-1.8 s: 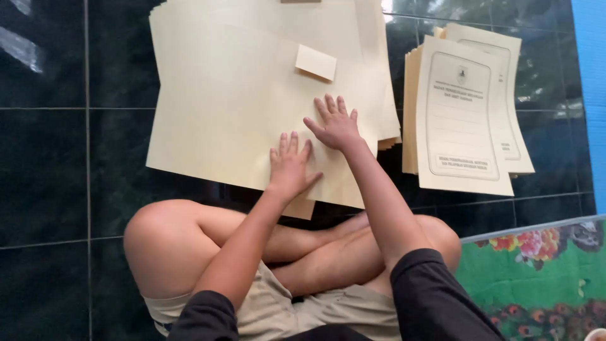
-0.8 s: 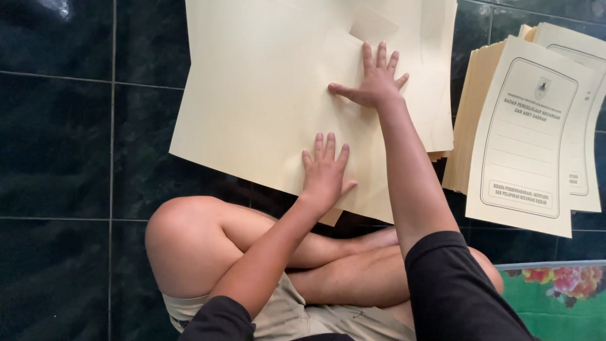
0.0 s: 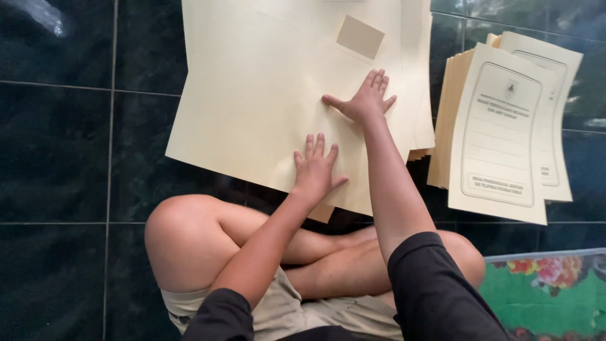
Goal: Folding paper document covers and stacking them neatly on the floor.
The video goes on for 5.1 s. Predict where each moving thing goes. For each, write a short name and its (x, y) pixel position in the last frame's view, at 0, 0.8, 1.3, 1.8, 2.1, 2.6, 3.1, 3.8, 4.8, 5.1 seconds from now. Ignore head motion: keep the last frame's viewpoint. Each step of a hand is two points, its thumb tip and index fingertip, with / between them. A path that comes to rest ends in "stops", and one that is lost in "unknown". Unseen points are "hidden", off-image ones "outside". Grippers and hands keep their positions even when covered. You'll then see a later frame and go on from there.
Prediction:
cream paper document cover: (295, 106) (312, 137) (326, 150) (333, 142) (336, 119) (336, 98) (323, 88) (238, 181) stops
cream paper document cover: (502, 133) (502, 133) (502, 133) (502, 133) (502, 133) (502, 133) (502, 133) (422, 118) (343, 115) (344, 114)
left hand: (345, 179)/(335, 147) (319, 176)/(329, 157) (304, 197)/(324, 157) (310, 189)/(336, 152) (314, 161)/(324, 142) (323, 153)/(326, 138) (327, 163)/(320, 138) (347, 172)/(343, 155) (311, 145)/(306, 126) (325, 148)/(286, 113)
right hand: (320, 98)/(371, 72) (373, 177)/(396, 152) (401, 178)/(417, 151) (437, 140)/(445, 138) (441, 133)/(446, 133) (423, 130)/(429, 124) (401, 134)/(442, 127) (347, 157)/(382, 139) (391, 143)/(420, 125) (395, 151)/(398, 149)

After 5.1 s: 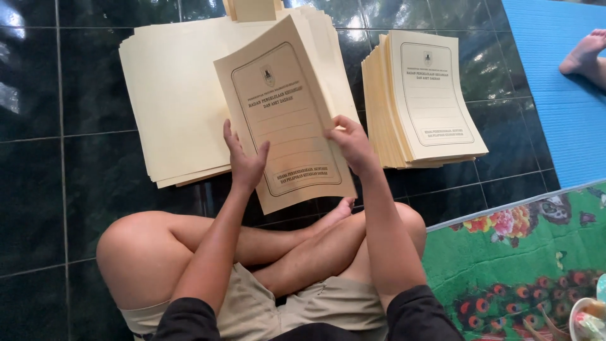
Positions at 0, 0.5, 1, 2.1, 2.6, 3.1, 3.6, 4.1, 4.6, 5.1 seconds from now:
cream paper document cover: (284, 118) (317, 115) (265, 106) (258, 91) (253, 94) (248, 97) (246, 97) (240, 96) (260, 114) (255, 122)
left hand: (268, 145)/(228, 122) (279, 165)/(285, 135) (229, 133)/(230, 141) (273, 149)/(277, 157) (268, 149)/(272, 160) (259, 154)/(261, 170) (249, 154)/(231, 174) (289, 173)/(309, 150) (316, 229)/(318, 204) (310, 228)/(332, 184)
right hand: (326, 133)/(328, 131) (360, 104)/(344, 104) (297, 174)/(296, 148) (289, 164)/(291, 155) (333, 139)/(346, 129) (352, 135)/(347, 127) (331, 134)/(326, 123) (312, 144)/(306, 128) (356, 109)/(352, 108) (344, 127)/(373, 108)

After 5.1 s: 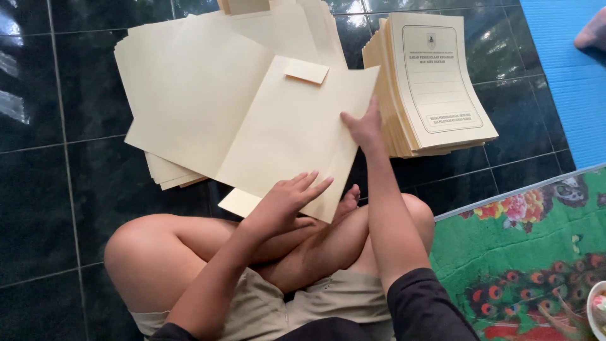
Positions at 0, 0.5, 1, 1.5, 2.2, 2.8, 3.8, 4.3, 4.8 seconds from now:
cream paper document cover: (248, 118) (229, 119) (221, 118) (220, 110) (224, 117) (225, 125) (233, 114) (230, 95) (234, 96)
left hand: (310, 224)/(331, 178) (275, 202)/(277, 159) (283, 194)/(278, 161) (283, 185)/(276, 158) (285, 190)/(280, 166) (281, 187)/(277, 161) (275, 185)/(267, 147) (268, 158)/(258, 144) (277, 150)/(274, 139)
right hand: (341, 117)/(370, 96) (303, 131)/(302, 115) (297, 101)/(315, 76) (294, 91)/(283, 69) (295, 101)/(306, 85) (328, 167)/(341, 132) (359, 138)/(355, 125) (333, 146)/(349, 121) (395, 133)/(413, 107)

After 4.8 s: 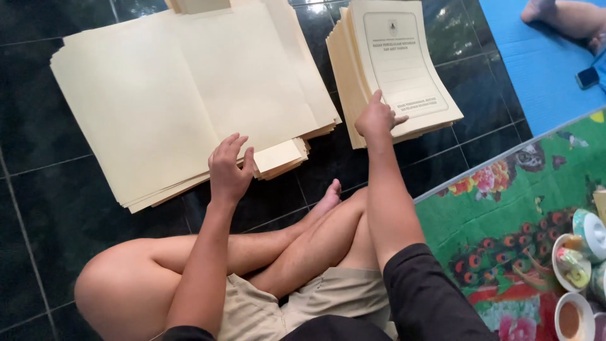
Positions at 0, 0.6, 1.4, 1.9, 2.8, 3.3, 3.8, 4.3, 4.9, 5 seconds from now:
cream paper document cover: (403, 64) (411, 67) (397, 64) (262, 116) (269, 119) (252, 119) (223, 126) (217, 115) (208, 102) (207, 104)
left hand: (251, 149)/(247, 138) (262, 149)/(261, 141) (264, 150)/(274, 144) (241, 150)/(239, 137) (233, 157)/(201, 135) (213, 139)/(218, 135) (241, 174)/(250, 162) (281, 186)/(284, 168) (245, 153)/(256, 160) (245, 152)/(261, 159)
right hand: (366, 120)/(380, 93) (385, 112)/(389, 107) (380, 102)/(373, 105) (272, 126)/(281, 109) (300, 127)/(315, 117) (253, 182)/(240, 160) (259, 200)/(245, 156) (265, 178)/(270, 151) (267, 174)/(268, 167) (269, 166)/(271, 156)

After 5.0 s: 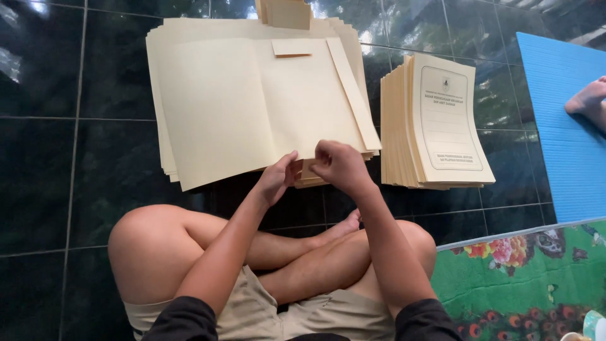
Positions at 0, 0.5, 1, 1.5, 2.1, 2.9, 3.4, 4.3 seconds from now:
cream paper document cover: (265, 104) (259, 103) (255, 116) (246, 112) (238, 112) (265, 123) (234, 120) (248, 131)
left hand: (294, 152)/(307, 162) (291, 149)/(297, 161) (296, 195)/(272, 218) (301, 186)/(285, 182) (299, 181)/(329, 155) (316, 216)/(341, 207) (314, 191)/(324, 159) (301, 195)/(301, 168)
right hand: (315, 169)/(320, 161) (347, 154)/(357, 138) (356, 154)/(358, 146) (338, 163)/(336, 132) (330, 157)/(327, 140) (377, 114)/(368, 117) (326, 157)/(321, 140) (304, 144)/(309, 128)

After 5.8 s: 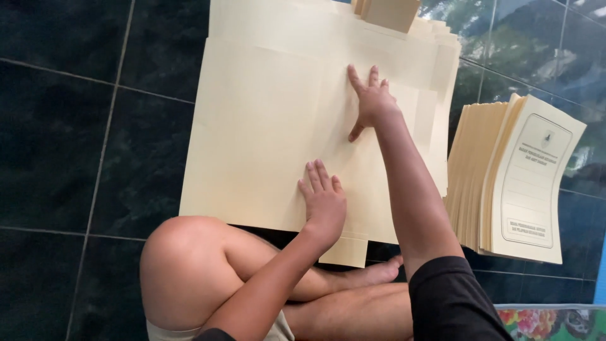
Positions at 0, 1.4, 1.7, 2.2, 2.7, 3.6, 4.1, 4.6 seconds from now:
cream paper document cover: (312, 147) (326, 137) (324, 139) (347, 121) (352, 103) (365, 112) stops
cream paper document cover: (535, 180) (535, 180) (535, 180) (535, 180) (535, 180) (535, 180) (530, 191) (519, 190)
left hand: (333, 206)/(333, 179) (307, 226)/(334, 172) (306, 212)/(328, 180) (335, 189)/(337, 175) (339, 190)/(341, 177) (492, 244)/(476, 245) (510, 247)/(491, 252) (489, 235)/(482, 233)
right hand: (352, 144)/(351, 68) (379, 216)/(413, 175) (412, 209)/(419, 187) (437, 187)/(438, 173) (408, 183)/(425, 174) (548, 244)/(537, 236) (556, 243)/(543, 236) (552, 237)/(544, 231)

